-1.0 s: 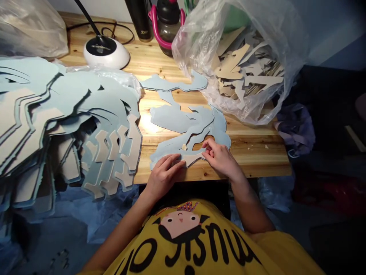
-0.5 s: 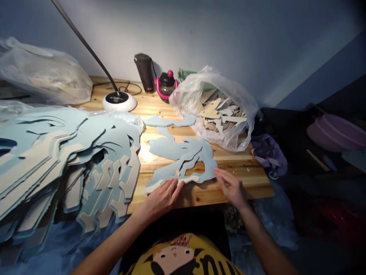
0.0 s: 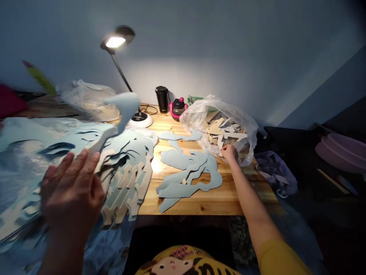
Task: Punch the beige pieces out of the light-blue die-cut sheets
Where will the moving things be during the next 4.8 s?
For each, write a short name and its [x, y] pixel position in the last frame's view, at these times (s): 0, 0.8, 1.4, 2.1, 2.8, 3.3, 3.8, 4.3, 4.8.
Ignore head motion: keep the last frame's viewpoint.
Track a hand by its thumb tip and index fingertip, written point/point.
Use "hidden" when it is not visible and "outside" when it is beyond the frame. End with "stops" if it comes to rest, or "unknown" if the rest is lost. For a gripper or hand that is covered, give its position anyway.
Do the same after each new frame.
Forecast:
light-blue curved die-cut piece: [164, 175] [87, 143] stops
beige angular strip: [159, 185] [74, 170] stops
light-blue curved die-cut piece: [192, 187] [192, 187] [192, 187] [192, 187] [192, 187] [192, 187] [194, 185] [199, 184] [190, 163]
beige angular strip: hidden [188, 192] [183, 207] [180, 205] [183, 193] [183, 194] [177, 191] [178, 190] [167, 172]
right hand: [223, 150]/[222, 150] [199, 194]/[196, 194] [189, 226]/[197, 226] [204, 204]/[206, 193] [201, 185]/[206, 190] [201, 184]/[207, 189] [200, 183]/[205, 186] [225, 181]/[222, 177] [224, 156]/[231, 151]

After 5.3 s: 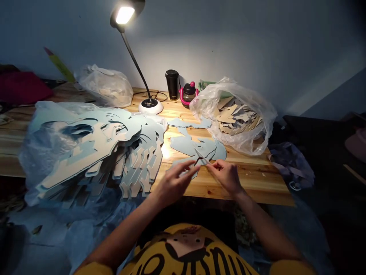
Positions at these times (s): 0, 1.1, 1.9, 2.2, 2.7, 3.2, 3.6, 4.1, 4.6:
beige angular strip: [200, 160] [188, 181] [187, 163] [186, 164] [187, 163] [196, 157] [192, 157] [191, 156] [187, 158]
tan backing paper scrap: hidden hidden hidden hidden hidden hidden hidden [197, 156] [198, 206]
left hand: [187, 175]/[198, 166] [170, 188]/[172, 186] [172, 170]/[172, 173] [172, 169]/[171, 174] [173, 169]/[169, 167] [199, 159]/[196, 161] [196, 158]/[193, 162] [188, 153]/[186, 160] [183, 151]/[184, 158]
right hand: [211, 164]/[214, 169] [212, 170]/[213, 172] [200, 152]/[205, 156] [200, 153]/[204, 156] [201, 153]/[202, 156] [197, 155]/[199, 159] [194, 154]/[197, 159] [197, 153]/[200, 157] [208, 193]/[209, 192]

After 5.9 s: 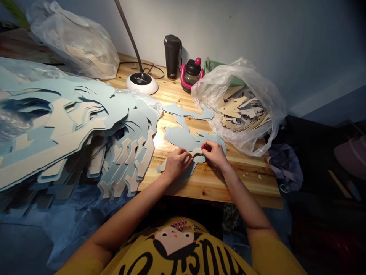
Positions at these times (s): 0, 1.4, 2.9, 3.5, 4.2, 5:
light-blue curved die-cut piece: [196, 157] [47, 87] [98, 55] hidden hidden hidden
beige angular strip: [194, 153] [10, 135] [70, 81] hidden hidden hidden
beige angular strip: hidden hidden [240, 123] [244, 119] [234, 141] [226, 200]
left hand: [192, 157]/[190, 158] [13, 127]/[15, 119] [231, 132]/[249, 120] [207, 83]/[228, 79] [225, 114]/[207, 124] [184, 182]/[171, 156]
right hand: [204, 150]/[202, 149] [179, 224]/[187, 226] [243, 128]/[241, 137] [350, 127]/[317, 140] [259, 172]/[241, 170] [264, 208]/[256, 212]

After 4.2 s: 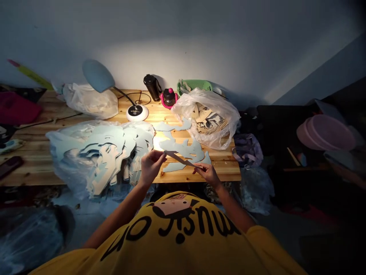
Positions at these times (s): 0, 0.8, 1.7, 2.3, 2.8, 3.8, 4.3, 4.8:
beige angular strip: [180, 159] [175, 185] [171, 174] [180, 169] [175, 167] [175, 165] [176, 165] [179, 164]
left hand: [168, 155]/[165, 156] [160, 179]/[154, 171] [169, 175]/[162, 175] [174, 173]/[168, 171] [167, 169]/[165, 168] [166, 169]/[166, 169] [167, 169]/[166, 170] [176, 172]/[177, 166]
right hand: [193, 170]/[192, 167] [185, 183]/[190, 185] [188, 187]/[196, 185] [191, 170]/[192, 168] [187, 167]/[189, 166] [189, 161]/[189, 161] stops

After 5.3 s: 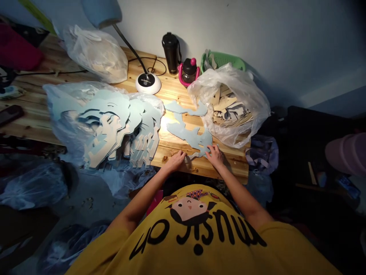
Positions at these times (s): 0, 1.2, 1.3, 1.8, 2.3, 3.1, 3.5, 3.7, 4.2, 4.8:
light-blue curved die-cut piece: [193, 155] [117, 107] hidden hidden hidden hidden hidden hidden hidden hidden
beige angular strip: [188, 157] [107, 136] hidden hidden hidden hidden hidden hidden hidden hidden
beige angular strip: hidden hidden hidden [195, 136] [199, 150] [191, 158] [189, 152] [188, 157] stops
left hand: [182, 162]/[186, 158] [153, 145]/[152, 138] [173, 148]/[173, 145] [198, 140]/[193, 145] [198, 157]/[204, 153] [181, 158]/[180, 157] unknown
right hand: [207, 152]/[207, 148] [221, 121]/[218, 120] [223, 125]/[219, 125] [208, 146]/[207, 139] [200, 155]/[203, 159] [209, 155]/[210, 157] [197, 156]/[198, 158] stops

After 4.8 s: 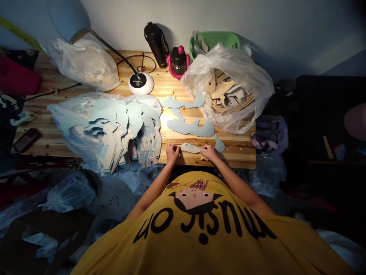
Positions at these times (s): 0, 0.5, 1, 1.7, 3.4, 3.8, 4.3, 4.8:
beige angular strip: [190, 149] [190, 149] [199, 151] [197, 149] [189, 146] [197, 151] stops
left hand: [178, 147]/[178, 149] [178, 147]/[175, 149] [197, 154]/[198, 152] [200, 152]/[198, 152] [191, 145]/[192, 145] [201, 153]/[198, 150] [195, 152]/[197, 151] [195, 155]/[198, 152]
right hand: [202, 150]/[202, 151] [201, 150]/[202, 150] [206, 152]/[207, 154] [199, 149]/[202, 152] [196, 172]/[199, 172] [204, 150]/[206, 153] [208, 149]/[207, 151] [209, 150]/[208, 151]

